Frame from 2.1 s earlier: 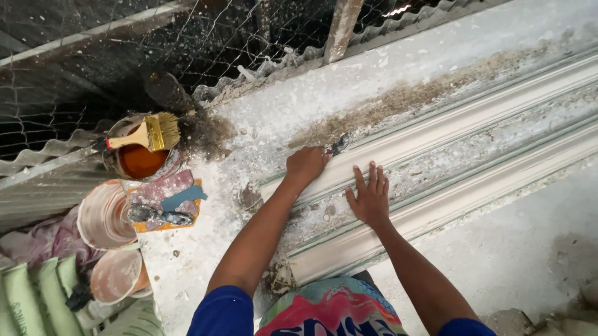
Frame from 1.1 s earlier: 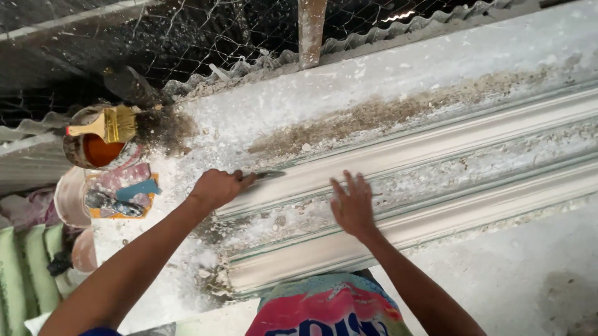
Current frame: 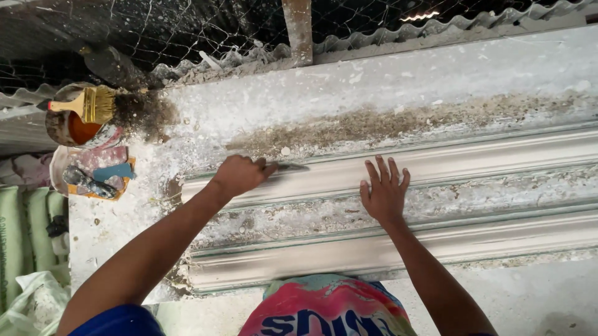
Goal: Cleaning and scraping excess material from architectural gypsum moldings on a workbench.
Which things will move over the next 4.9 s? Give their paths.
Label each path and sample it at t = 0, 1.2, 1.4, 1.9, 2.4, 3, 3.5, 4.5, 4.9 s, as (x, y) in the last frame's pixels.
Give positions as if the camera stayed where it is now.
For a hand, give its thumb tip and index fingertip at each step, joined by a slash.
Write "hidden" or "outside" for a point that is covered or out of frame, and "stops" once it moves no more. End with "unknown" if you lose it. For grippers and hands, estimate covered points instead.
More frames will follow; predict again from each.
small metal scraper: (284, 167) (288, 170) (278, 171) (276, 171) (288, 170) (320, 164) (269, 166) (316, 157) (304, 160)
left hand: (258, 171)/(273, 165) (260, 175)/(276, 166) (248, 176)/(265, 167) (247, 174)/(260, 167) (262, 173)/(273, 167) (297, 171)/(302, 170) (257, 175)/(258, 167) (301, 164)/(303, 154) (287, 167)/(288, 159)

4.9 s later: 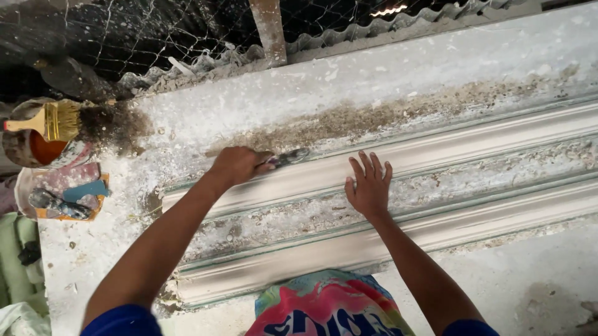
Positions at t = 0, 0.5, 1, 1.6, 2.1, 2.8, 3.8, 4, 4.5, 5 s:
small metal scraper: (285, 158) (300, 154) (301, 159) (310, 163) (308, 163) (300, 167) (328, 161) (309, 165) (325, 160) (351, 154)
left hand: (268, 167)/(268, 158) (286, 162)/(286, 154) (287, 164)/(293, 152) (288, 173)/(306, 165) (283, 177)/(302, 169) (278, 179)/(296, 171) (307, 171)/(323, 165) (283, 176)/(303, 168) (303, 170)/(320, 165) (333, 159)/(343, 159)
right hand: (349, 177)/(350, 157) (349, 176)/(350, 157) (350, 178)/(349, 158) (349, 179)/(356, 156) (349, 178)/(355, 156) (391, 175)/(403, 154) stops

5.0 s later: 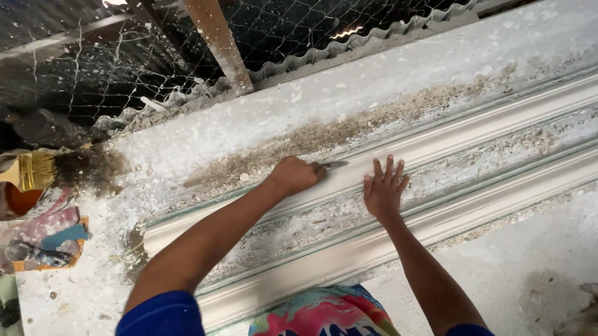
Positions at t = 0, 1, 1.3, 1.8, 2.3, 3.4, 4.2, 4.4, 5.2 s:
small metal scraper: (326, 166) (225, 190) (294, 165) (273, 173) (340, 149) (347, 158) (376, 148) (340, 156) (290, 168)
left hand: (309, 173)/(320, 172) (209, 202)/(212, 190) (284, 176)/(287, 165) (259, 186)/(261, 175) (328, 156)/(325, 151) (324, 164)/(334, 160) (354, 152)/(358, 152) (325, 163)/(323, 157) (276, 182)/(273, 177)
right hand: (366, 177)/(376, 159) (362, 178)/(371, 159) (362, 179)/(371, 160) (364, 177)/(373, 158) (363, 179)/(370, 159) (440, 164)/(447, 141) (440, 165)/(445, 142) (442, 165)/(449, 142) (442, 164)/(449, 140)

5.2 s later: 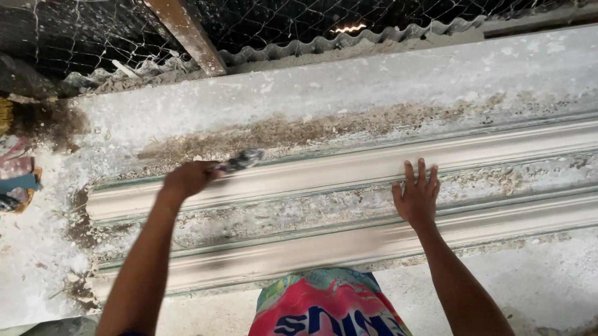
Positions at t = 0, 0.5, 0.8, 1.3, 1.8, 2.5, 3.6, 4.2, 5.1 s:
small metal scraper: (236, 163) (299, 151) (328, 151) (330, 160) (347, 158) (324, 159) (301, 153) (365, 150) (374, 150)
left hand: (217, 176)/(219, 169) (283, 160)/(283, 153) (310, 159)/(313, 152) (304, 169)/(316, 160) (322, 162)/(332, 156) (299, 163)/(307, 160) (285, 159)/(285, 155) (356, 161)/(355, 154) (362, 155)/(360, 147)

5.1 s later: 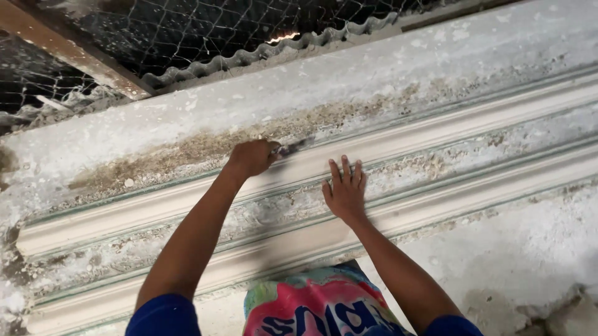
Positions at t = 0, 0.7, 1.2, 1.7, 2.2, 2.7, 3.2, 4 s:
small metal scraper: (291, 148) (306, 152) (334, 149) (347, 147) (277, 160) (366, 140) (260, 152) (356, 141)
left hand: (277, 155)/(278, 147) (279, 158)/(290, 150) (308, 155)/(318, 149) (323, 155)/(329, 151) (254, 170)/(260, 163) (346, 147)/(347, 145) (250, 159)/(243, 158) (345, 153)/(337, 144)
right hand: (324, 182)/(330, 160) (389, 156)/(390, 137) (393, 155)/(394, 136) (395, 154)/(398, 136) (397, 153)/(399, 136) (399, 153)/(400, 135) stops

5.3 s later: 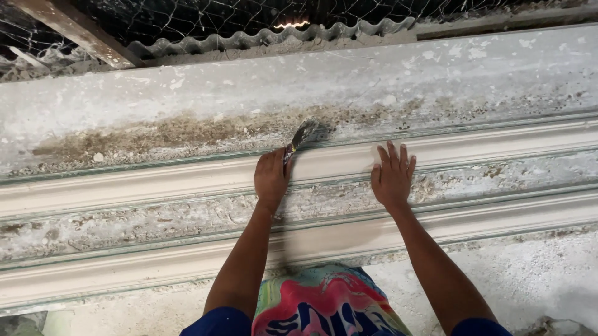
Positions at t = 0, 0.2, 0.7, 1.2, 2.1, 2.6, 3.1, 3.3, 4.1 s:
small metal scraper: (296, 142) (295, 144) (240, 150) (239, 159) (348, 146) (349, 145) (385, 141) (384, 135) (380, 129)
left hand: (291, 157)/(283, 147) (291, 158)/(283, 147) (217, 166)/(221, 154) (208, 170)/(225, 160) (326, 150)/(335, 147) (326, 145)/(332, 146) (361, 143)/(371, 141) (364, 136)/(369, 134) (364, 128)/(362, 126)
right hand: (377, 165)/(379, 148) (371, 175)/(377, 155) (364, 179)/(371, 158) (365, 181)/(372, 160) (367, 183)/(374, 162) (367, 181)/(374, 161) (366, 182)/(378, 162) (368, 185)/(376, 162) (423, 177)/(429, 154)

